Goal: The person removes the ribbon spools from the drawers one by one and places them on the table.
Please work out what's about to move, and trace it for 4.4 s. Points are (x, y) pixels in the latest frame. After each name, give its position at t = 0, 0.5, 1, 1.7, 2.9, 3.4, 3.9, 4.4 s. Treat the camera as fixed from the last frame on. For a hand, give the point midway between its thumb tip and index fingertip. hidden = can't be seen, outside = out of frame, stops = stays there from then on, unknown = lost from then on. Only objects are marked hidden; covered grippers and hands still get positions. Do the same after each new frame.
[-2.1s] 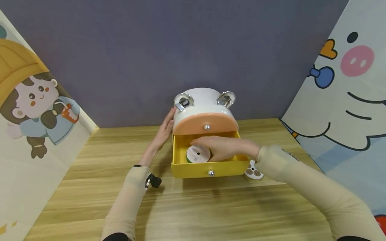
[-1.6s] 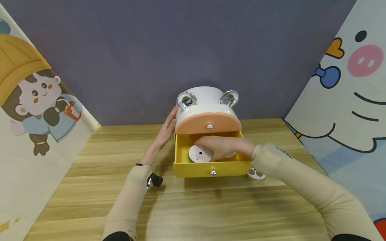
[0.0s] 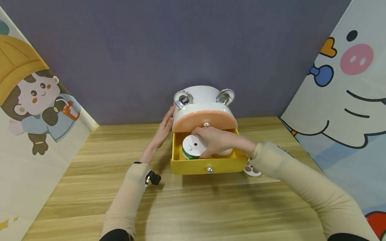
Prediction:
green ribbon spool: (194, 147) (200, 142) (225, 146) (271, 153) (281, 171) (282, 173) (281, 173) (280, 178)
right hand: (197, 147) (202, 144) (227, 148) (268, 155) (280, 174) (281, 177) (281, 178) (282, 175)

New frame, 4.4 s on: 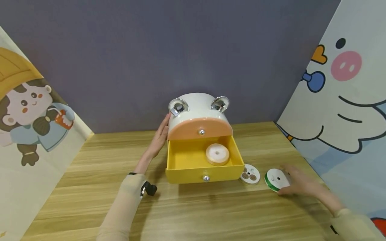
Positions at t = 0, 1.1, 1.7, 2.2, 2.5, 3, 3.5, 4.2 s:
cream ribbon spool: (217, 154) (217, 154) (216, 155) (216, 154) (215, 155) (213, 155) (210, 154) (224, 146)
right hand: (283, 180) (218, 151) (215, 160) (217, 159) (222, 158) (216, 159) (213, 158) (226, 149)

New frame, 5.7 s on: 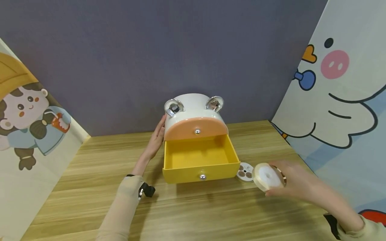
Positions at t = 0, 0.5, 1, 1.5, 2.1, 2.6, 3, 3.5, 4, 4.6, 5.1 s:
cream ribbon spool: (268, 177) (259, 192) (251, 201) (249, 202) stops
yellow drawer: (201, 166) (201, 166) (201, 166) (201, 166) (201, 166) (201, 166) (201, 166) (201, 166) (201, 166) (200, 160) (198, 152)
right hand: (269, 181) (262, 196) (254, 205) (252, 207) (251, 209) (250, 206) (231, 201) (205, 187) (203, 181) (202, 174) (199, 163)

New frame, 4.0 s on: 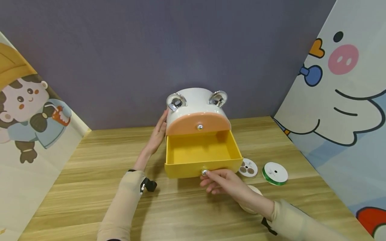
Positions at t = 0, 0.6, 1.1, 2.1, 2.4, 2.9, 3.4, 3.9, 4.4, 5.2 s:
yellow drawer: (203, 162) (202, 156) (201, 148) (198, 141) stops
gray-green drawer: hidden hidden hidden (194, 154) (194, 154) (194, 154) (194, 154) (195, 154) (198, 155) (199, 165)
right hand: (205, 178) (204, 171) (202, 159) (200, 147) (200, 148) (202, 160) (198, 158) (199, 158) (198, 162) (199, 177)

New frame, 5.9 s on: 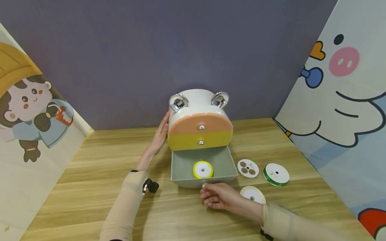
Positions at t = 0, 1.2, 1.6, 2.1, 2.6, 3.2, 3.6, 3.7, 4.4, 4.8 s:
yellow ribbon spool: (203, 170) (203, 170) (203, 170) (202, 171) (204, 168) (227, 162) (248, 166) (256, 172) (283, 198) (284, 204)
right hand: (203, 191) (204, 168) (206, 170) (204, 174) (206, 169) (230, 163) (251, 169) (258, 174) (285, 203) (286, 208)

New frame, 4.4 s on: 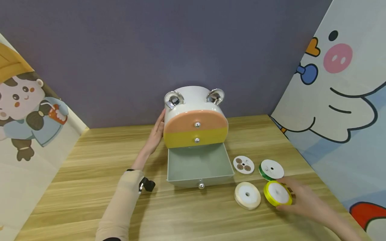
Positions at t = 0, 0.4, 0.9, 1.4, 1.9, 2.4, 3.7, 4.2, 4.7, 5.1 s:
gray-green drawer: (200, 171) (200, 171) (200, 171) (200, 171) (200, 171) (200, 171) (196, 173) (196, 169) (196, 163) (196, 162)
right hand: (280, 198) (280, 203) (279, 204) (279, 203) (270, 188) (232, 197) (200, 193) (200, 186) (199, 178) (200, 175)

